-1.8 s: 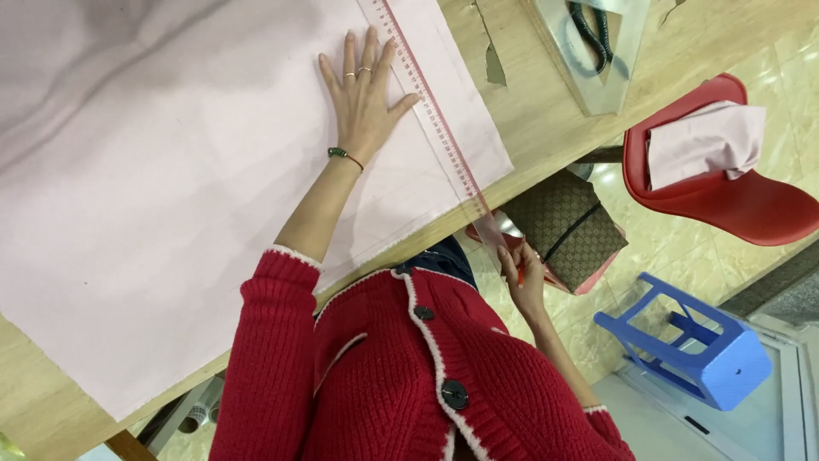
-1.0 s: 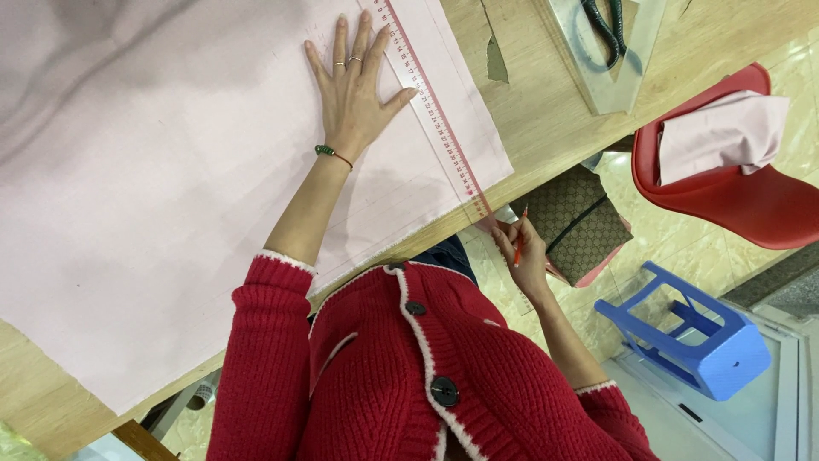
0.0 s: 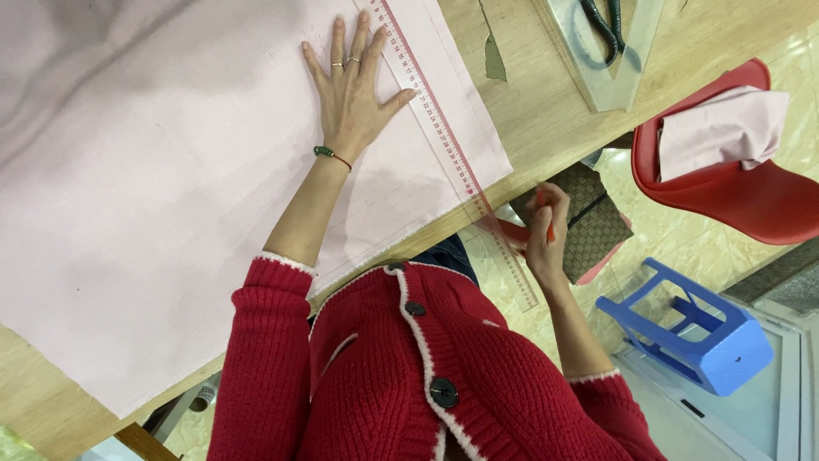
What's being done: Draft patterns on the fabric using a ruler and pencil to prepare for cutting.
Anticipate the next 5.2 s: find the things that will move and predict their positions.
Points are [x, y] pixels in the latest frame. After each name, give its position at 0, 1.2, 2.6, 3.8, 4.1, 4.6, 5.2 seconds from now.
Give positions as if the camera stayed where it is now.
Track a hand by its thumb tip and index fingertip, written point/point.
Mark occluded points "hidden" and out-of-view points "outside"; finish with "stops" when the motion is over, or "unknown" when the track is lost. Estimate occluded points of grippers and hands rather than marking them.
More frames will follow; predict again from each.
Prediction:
long clear ruler with red markings: [444, 146] [434, 126] [348, 199] [343, 196] [351, 197] [351, 195] [358, 211]
orange-red pencil: [549, 225] outside [417, 276] [424, 208] [293, 76] [318, 143] hidden
left hand: [416, 90]/[384, 26] [434, 126]/[384, 35] [331, 159]/[270, 92] [328, 157]/[267, 95] [342, 173]/[280, 91] [343, 174]/[283, 94] [343, 170]/[273, 96]
right hand: [547, 205]/[539, 187] outside/[405, 17] [415, 277]/[413, 268] [412, 212]/[408, 208] [292, 76]/[289, 75] [321, 148]/[318, 143] [407, 282]/[412, 265]

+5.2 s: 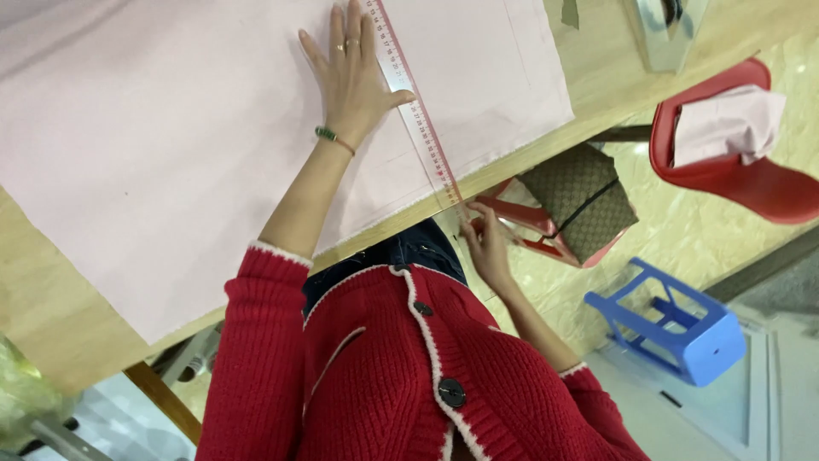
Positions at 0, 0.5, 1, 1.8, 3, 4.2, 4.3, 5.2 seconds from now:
long clear ruler with red markings: [426, 145] [373, 149] [326, 174] [308, 184] [309, 179] [327, 175] [363, 172] [435, 156]
orange-red pencil: hidden hidden hidden hidden [252, 41] [414, 257] [423, 269] hidden
left hand: [420, 99]/[365, 11] [228, 118]/[165, 89] [243, 125]/[193, 76] [279, 125]/[244, 66] [294, 143]/[244, 68] [320, 120]/[262, 55] [350, 120]/[308, 56] [417, 114]/[401, 51]
right hand: [462, 225]/[468, 209] [445, 243]/[444, 225] [380, 269]/[380, 252] [363, 271]/[367, 256] [245, 35]/[237, 33] [399, 258]/[390, 252] [433, 254]/[425, 247] [483, 188]/[474, 179]

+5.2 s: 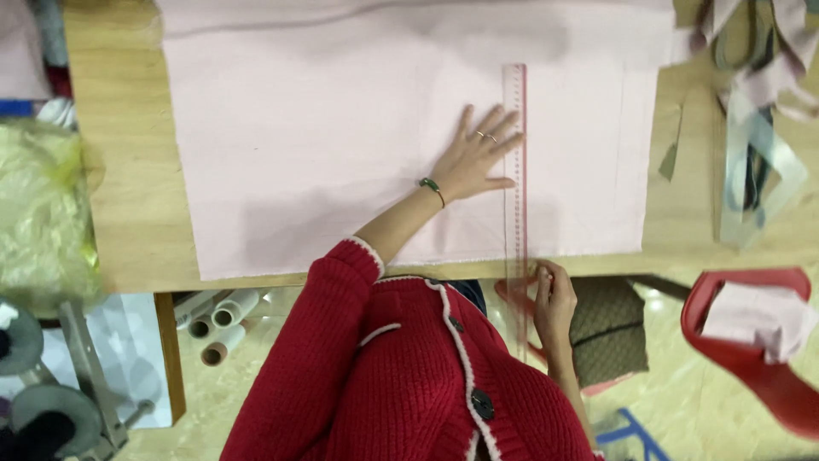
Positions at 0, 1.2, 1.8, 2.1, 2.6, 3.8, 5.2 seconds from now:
long clear ruler with red markings: [516, 225] [520, 215] [520, 223] [520, 221] [699, 246] [450, 209] [328, 196]
orange-red pencil: hidden hidden hidden [546, 279] hidden hidden [556, 251]
left hand: [516, 186]/[528, 134] [522, 186]/[526, 123] [521, 189]/[524, 123] [522, 187]/[525, 121] [541, 254]/[558, 227] [429, 204]/[405, 202] [339, 190]/[305, 193]
right hand: [545, 270]/[539, 259] [539, 264]/[534, 254] [548, 262]/[545, 252] [533, 272]/[541, 263] [648, 288]/[664, 275] [568, 230]/[555, 223] [544, 236]/[539, 230]

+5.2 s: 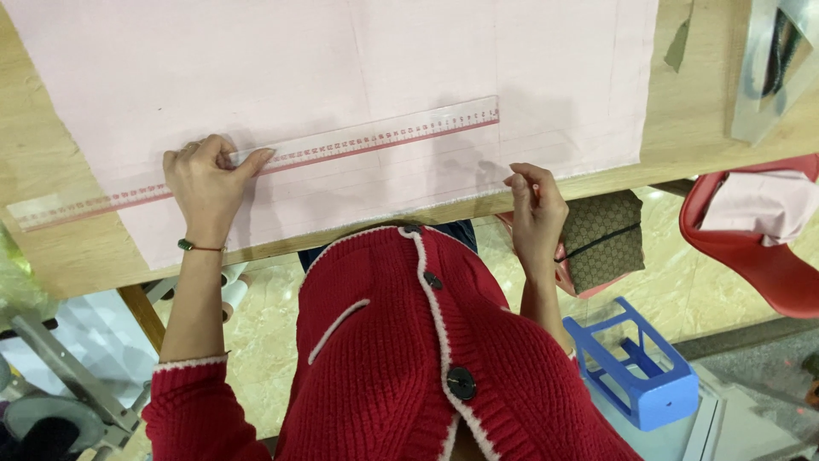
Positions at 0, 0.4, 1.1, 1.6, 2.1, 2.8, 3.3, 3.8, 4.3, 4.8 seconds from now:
long clear ruler with red markings: [262, 160] [268, 155] [212, 5] [228, 2] [353, 85] [540, 117] [488, 136] [488, 133] [488, 141] [487, 146]
orange-red pencil: [534, 191] [531, 196] [524, 192] [518, 187] [532, 189] hidden hidden hidden hidden hidden
left hand: [274, 151]/[234, 161] [272, 149]/[232, 157] outside/[174, 11] outside/[158, 9] [408, 29]/[394, 29] [529, 193]/[520, 189] [476, 74]/[474, 16] [484, 73]/[483, 16] stops
right hand: [519, 175]/[513, 168] [516, 179]/[509, 168] [507, 179]/[504, 169] [502, 178]/[497, 168] [518, 181]/[526, 162] [546, 223]/[539, 214] [508, 236]/[501, 232] [506, 232]/[509, 221] [505, 229]/[508, 217] [500, 226]/[505, 213]

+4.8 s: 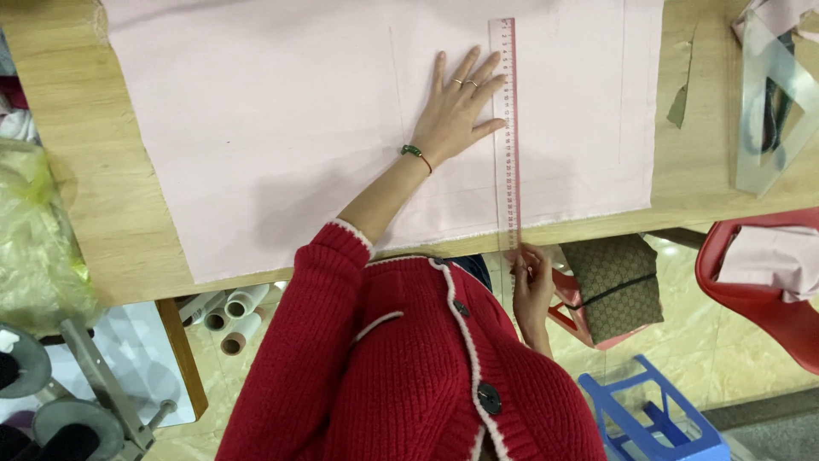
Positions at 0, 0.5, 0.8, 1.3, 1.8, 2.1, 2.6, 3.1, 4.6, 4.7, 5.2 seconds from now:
right hand: [519, 260]/[524, 248] [519, 259]/[525, 246] [518, 258]/[524, 245] [517, 258]/[524, 243] [516, 256]/[522, 244] [516, 256]/[521, 241] [519, 255]/[525, 245] [520, 250]/[527, 238] outside outside [585, 82]/[566, 86]

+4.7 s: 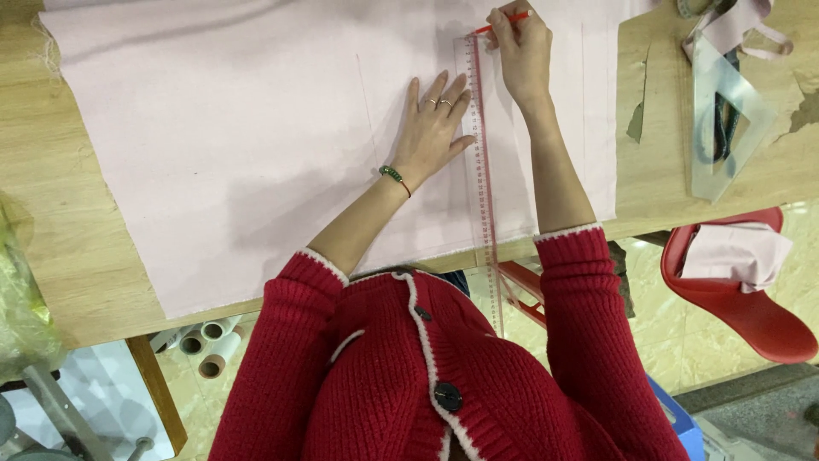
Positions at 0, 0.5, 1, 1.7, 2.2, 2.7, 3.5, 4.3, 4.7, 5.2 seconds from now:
long clear ruler with red markings: [480, 195] [480, 192] [458, 207] [380, 225] [384, 234] stops
orange-red pencil: [498, 24] hidden hidden hidden [405, 291] [405, 294] [406, 297] [368, 70] [414, 75] hidden
left hand: [473, 138]/[467, 92] [473, 134]/[465, 90] [452, 151]/[442, 100] [367, 158]/[355, 109] [367, 158]/[358, 116] [369, 160]/[359, 125] [368, 160]/[358, 133] [377, 187]/[361, 133] stops
right hand: [495, 10]/[490, 23] [547, 105]/[531, 108] [477, 286]/[469, 289] [402, 298]/[396, 296] [405, 288]/[409, 279] [403, 289]/[412, 281] [404, 293]/[410, 283] [375, 58]/[364, 69] [414, 85]/[405, 93] [394, 308]/[409, 277]

